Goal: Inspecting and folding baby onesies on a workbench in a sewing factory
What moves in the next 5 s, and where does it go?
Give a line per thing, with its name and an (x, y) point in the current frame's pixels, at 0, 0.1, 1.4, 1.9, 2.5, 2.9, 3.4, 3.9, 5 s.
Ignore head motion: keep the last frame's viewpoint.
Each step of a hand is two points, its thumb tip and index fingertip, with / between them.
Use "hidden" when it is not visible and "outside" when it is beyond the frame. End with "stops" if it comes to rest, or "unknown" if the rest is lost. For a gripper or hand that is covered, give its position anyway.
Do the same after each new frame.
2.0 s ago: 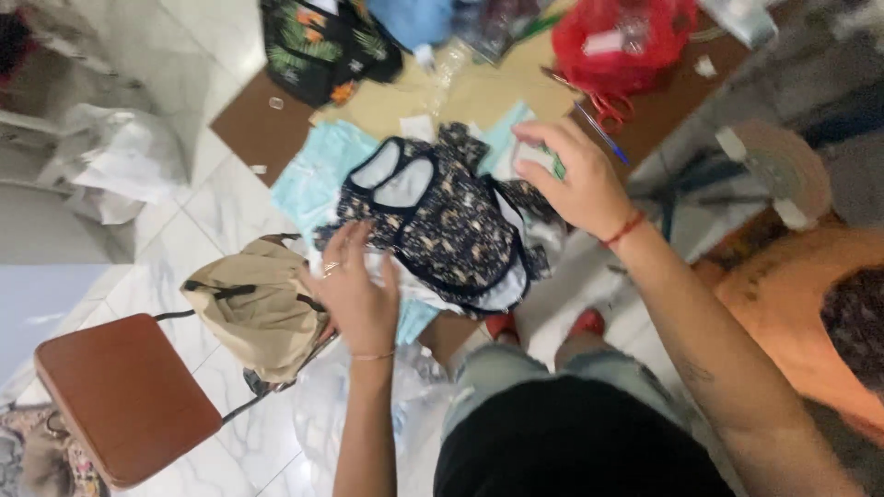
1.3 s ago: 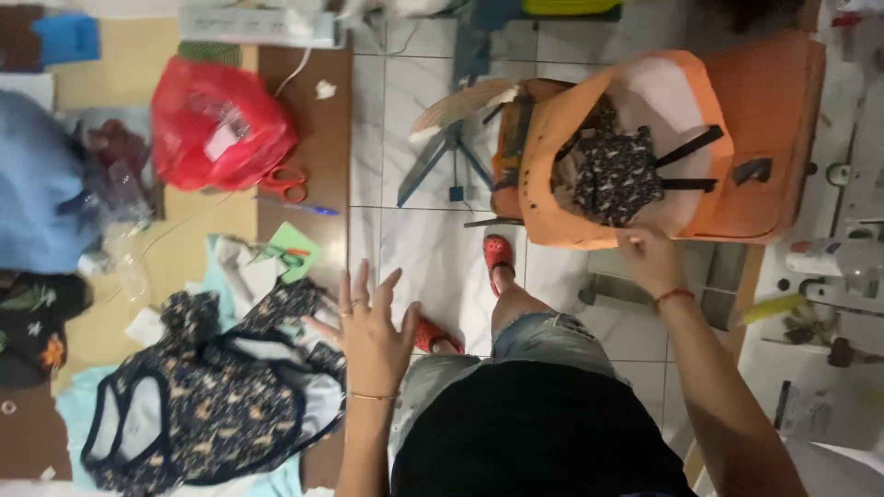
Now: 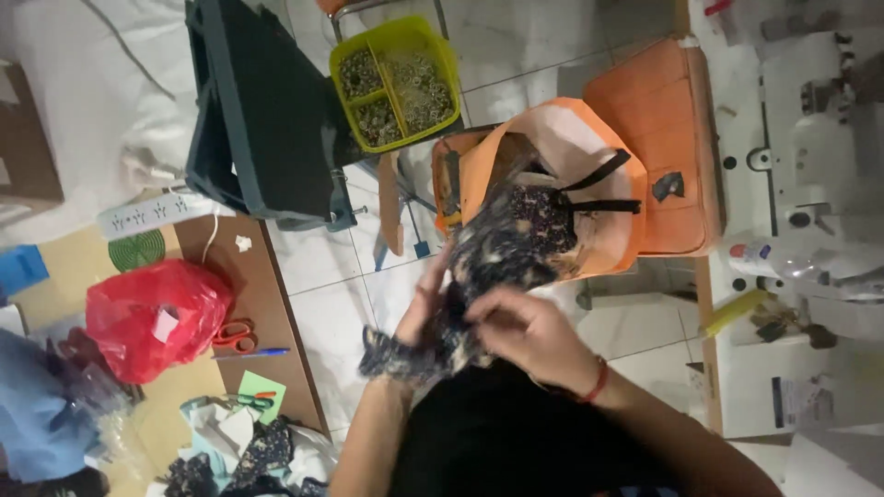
navy patterned baby onesie with white lining: (477, 283) (446, 322) (446, 363) (440, 412) (449, 428) (452, 393) (427, 390) (341, 385) (291, 355)
left hand: (453, 297)/(469, 265) (454, 325)/(459, 282) (400, 384)/(406, 389) (395, 475)/(400, 469) (380, 446)/(372, 449) (399, 394)/(402, 391) (349, 364)/(341, 387) (273, 365)/(282, 366) (263, 366)/(275, 359)
right hand: (482, 331)/(471, 309) (467, 351)/(453, 341) (495, 372)/(479, 349) (525, 406)/(528, 403) (530, 454)/(555, 426) (506, 358)/(524, 334) (371, 64)/(371, 71) (354, 75)/(372, 79) (396, 109)/(392, 106)

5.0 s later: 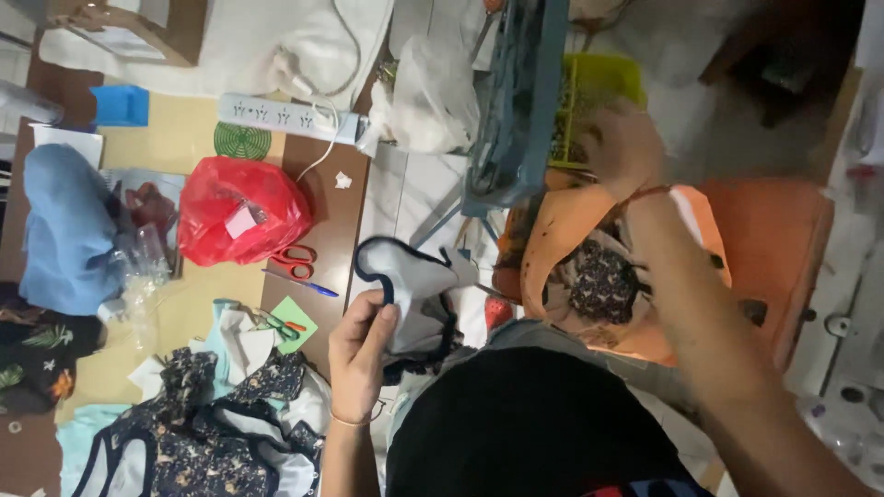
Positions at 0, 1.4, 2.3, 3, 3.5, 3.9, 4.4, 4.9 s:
navy patterned baby onesie with white lining: (414, 306) (423, 301) (423, 306) (446, 322) (510, 407) (557, 408) (550, 388) (530, 382)
left hand: (392, 305)/(401, 303) (424, 321)/(431, 317) (429, 330)/(433, 326) (391, 400)/(395, 377) (430, 364)/(451, 359) (568, 378)/(561, 397) (566, 392)/(545, 392) (534, 392)/(505, 400)
right hand: (588, 133)/(581, 129) (479, 186)/(490, 199) (494, 195)/(503, 189) (501, 318)/(501, 307) outside (601, 473)/(576, 458) (582, 419)/(573, 414) (561, 396)/(554, 403)

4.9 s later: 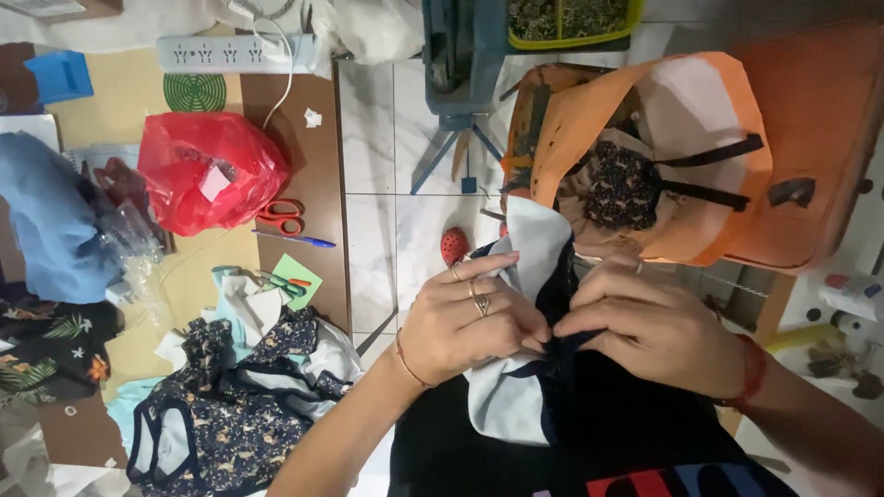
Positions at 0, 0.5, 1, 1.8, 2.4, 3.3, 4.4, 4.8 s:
navy patterned baby onesie with white lining: (532, 318) (531, 324) (520, 331) (464, 272) (478, 313) (489, 320) (449, 292) (456, 292)
left hand: (534, 331)/(504, 343) (524, 338)/(502, 344) (529, 335)/(553, 293) (470, 327)/(465, 310) (430, 335)/(426, 321) (460, 362)/(457, 344) (457, 339)/(437, 315) (468, 352)/(452, 345)
right hand: (572, 327)/(564, 336) (605, 347)/(572, 349) (530, 306)/(595, 290) (517, 308)/(516, 295) (585, 369)/(592, 381) (617, 323)/(610, 337) (594, 291)/(600, 259) (605, 306)/(605, 274)

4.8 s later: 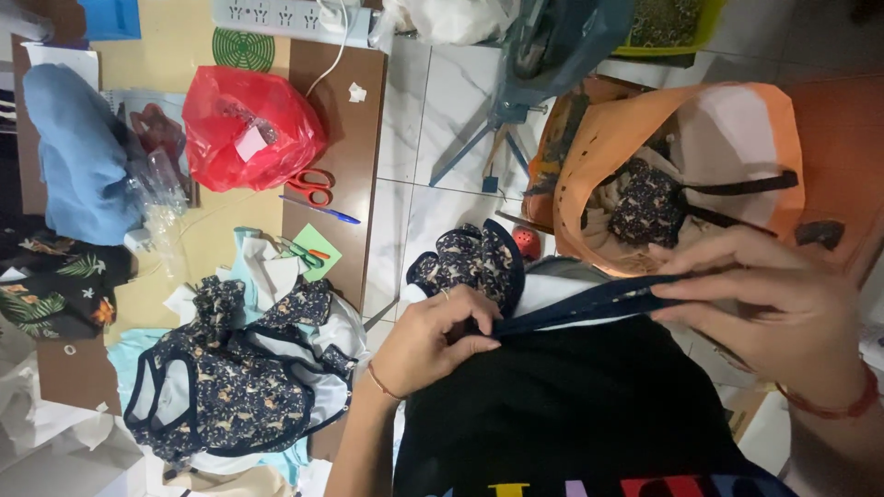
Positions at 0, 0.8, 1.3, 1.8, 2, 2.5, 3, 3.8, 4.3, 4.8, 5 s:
navy patterned baby onesie with white lining: (497, 283) (502, 286) (496, 283) (526, 288) (539, 281) (619, 252) (657, 235) (537, 208) (515, 166) (495, 118) (497, 119)
left hand: (499, 343)/(485, 334) (492, 348)/(479, 334) (491, 332)/(467, 334) (499, 348)/(520, 328) (545, 364)/(523, 351) (631, 296)/(613, 288) (670, 259)/(667, 247) (562, 225)/(546, 202) (513, 150)/(510, 153) (494, 100)/(493, 112) (496, 106)/(493, 112)
right hand: (648, 315)/(655, 284) (662, 320)/(670, 295) (674, 307)/(681, 286) (657, 301)/(674, 270) (639, 302)/(670, 271) (672, 276)/(690, 241) (711, 243)/(695, 228) (564, 212)/(553, 189) (554, 154)/(556, 147) (540, 102)/(548, 80) (528, 96)/(544, 70)

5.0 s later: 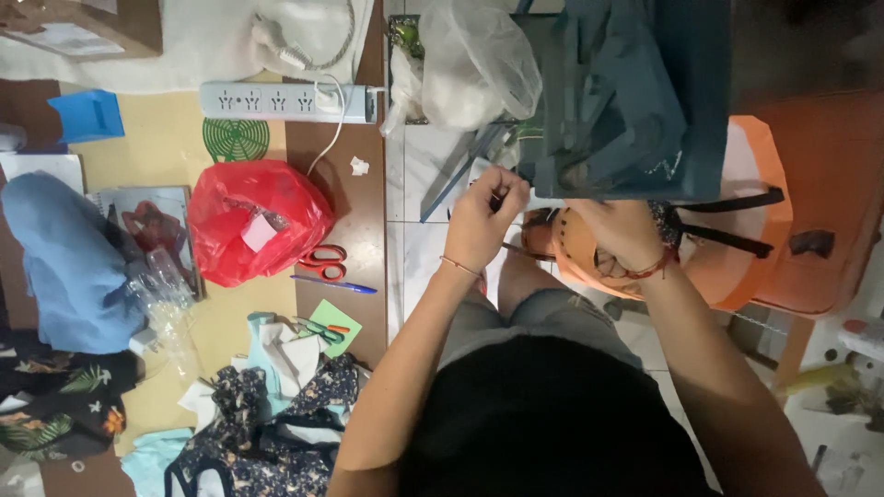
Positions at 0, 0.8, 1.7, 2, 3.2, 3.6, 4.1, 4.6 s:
navy patterned baby onesie with white lining: (525, 202) (531, 200) (572, 267) (540, 253) (545, 242) (539, 244) (536, 246) (531, 248)
left hand: (523, 191)/(519, 194) (521, 190)/(520, 191) (576, 258)/(570, 242) (575, 273)/(578, 271) (572, 267)/(567, 255) (570, 267)/(563, 257) (574, 273)/(567, 262) (566, 264)/(559, 252)
right hand: (557, 182)/(564, 152) (555, 188)/(564, 161) (610, 154)/(639, 186) outside/(625, 8) (649, 81)/(651, 93) (660, 75)/(657, 86) (671, 72)/(665, 96) (665, 80)/(685, 120)

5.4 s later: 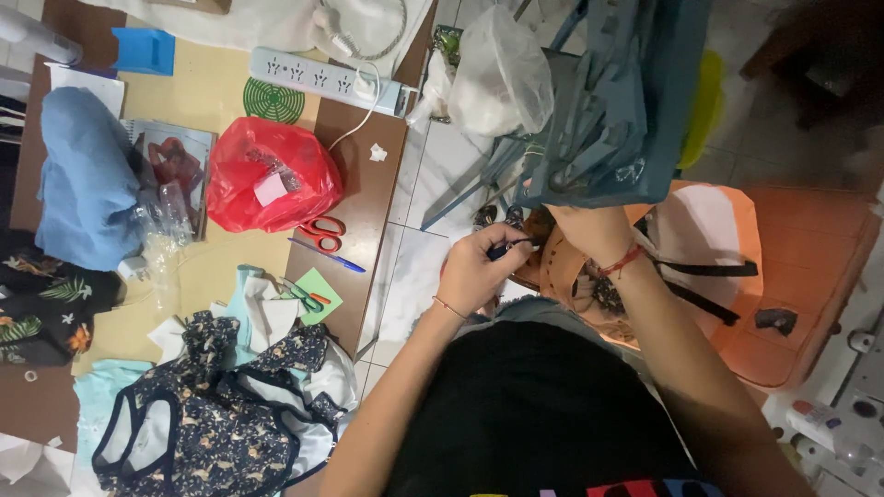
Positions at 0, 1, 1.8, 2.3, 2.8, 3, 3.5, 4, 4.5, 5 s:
navy patterned baby onesie with white lining: (506, 242) (521, 209) (485, 181) (518, 218) (548, 245) (580, 251) (621, 250) (509, 301) (496, 285) (496, 279)
left hand: (534, 255)/(531, 247) (525, 196)/(522, 197) (525, 198)/(522, 198) (519, 203)/(515, 202) (496, 248)/(487, 232) (499, 251)/(483, 238) (513, 302)/(505, 272) (529, 309)/(524, 285) (518, 299)/(509, 274) (511, 287)/(501, 258)
right hand: (549, 169)/(549, 191) (544, 186)/(549, 172) (549, 188)/(556, 186) (547, 182)/(555, 187) (612, 212)/(611, 212) (689, 212)/(687, 211) (707, 210)/(700, 205) (602, 132)/(605, 122) (539, 204)/(537, 187) (572, 196)/(563, 184)

